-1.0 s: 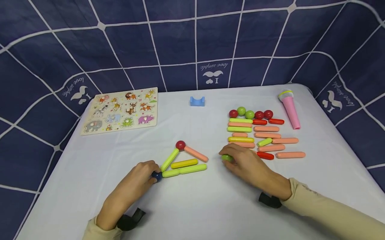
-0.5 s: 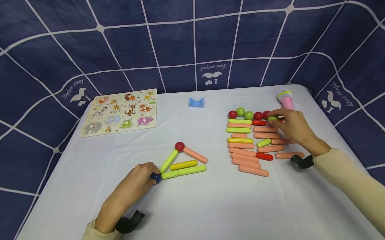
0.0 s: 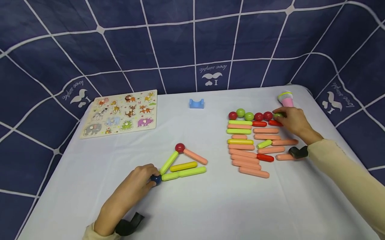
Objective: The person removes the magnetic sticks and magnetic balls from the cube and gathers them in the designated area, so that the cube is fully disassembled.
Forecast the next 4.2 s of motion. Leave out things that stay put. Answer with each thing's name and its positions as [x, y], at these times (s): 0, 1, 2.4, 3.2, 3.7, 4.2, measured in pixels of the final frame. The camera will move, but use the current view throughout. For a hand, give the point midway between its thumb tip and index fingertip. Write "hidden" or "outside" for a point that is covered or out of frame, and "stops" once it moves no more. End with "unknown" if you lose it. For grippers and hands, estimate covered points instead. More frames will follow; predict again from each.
long lime green magnetic stick: [192, 172] [188, 173] [279, 133] stops
right hand: [275, 114] [189, 177] [281, 134] [191, 175] [164, 180] [167, 182]

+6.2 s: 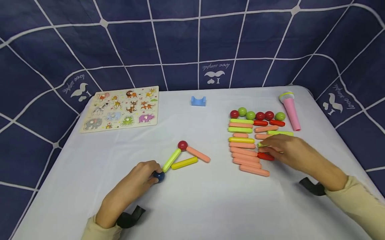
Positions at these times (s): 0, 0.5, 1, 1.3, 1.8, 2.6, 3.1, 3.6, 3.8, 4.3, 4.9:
long salmon pink magnetic stick: [199, 154] [191, 150] [190, 150] [205, 149] [279, 127] [283, 128] stops
long yellow magnetic stick: [185, 163] [185, 163] [185, 163] [185, 163] [185, 163] [185, 163] [182, 166] [196, 164] [220, 163] [273, 160] [280, 165]
right hand: [264, 152] [190, 156] [189, 154] [201, 151] [271, 131] [263, 131] [184, 167] [195, 168] [220, 167] [271, 163] [278, 167]

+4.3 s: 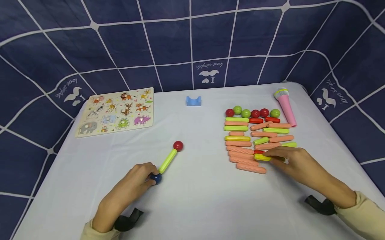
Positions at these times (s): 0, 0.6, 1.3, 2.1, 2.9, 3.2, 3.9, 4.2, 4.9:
long yellow magnetic stick: [266, 158] [274, 162] [273, 164] [280, 159] stops
dark blue magnetic ball: [156, 178] [156, 178] [176, 183] [199, 177] [207, 169] [237, 152] [286, 117] stops
long lime green magnetic stick: [168, 161] [166, 160] [170, 165] [181, 169] [189, 170] stops
red magnetic ball: [178, 146] [174, 145] [165, 149] [166, 160] [169, 171] stops
left hand: [154, 182] [154, 183] [162, 169] [165, 163] [170, 176] stops
right hand: [267, 160] [274, 164] [265, 164] [238, 169] [206, 173] [234, 154] [281, 116] [280, 116] [191, 169]

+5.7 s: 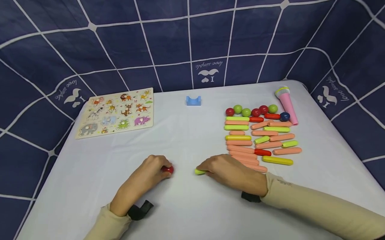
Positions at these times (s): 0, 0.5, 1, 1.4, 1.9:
long lime green magnetic stick: [203, 171] [265, 161] [274, 164] stops
red magnetic ball: [169, 170] [169, 170] [169, 170] [174, 167] [217, 113]
left hand: [168, 174] [168, 173] [168, 174] [172, 169] [214, 114]
right hand: [200, 175] [260, 164] [273, 168] stops

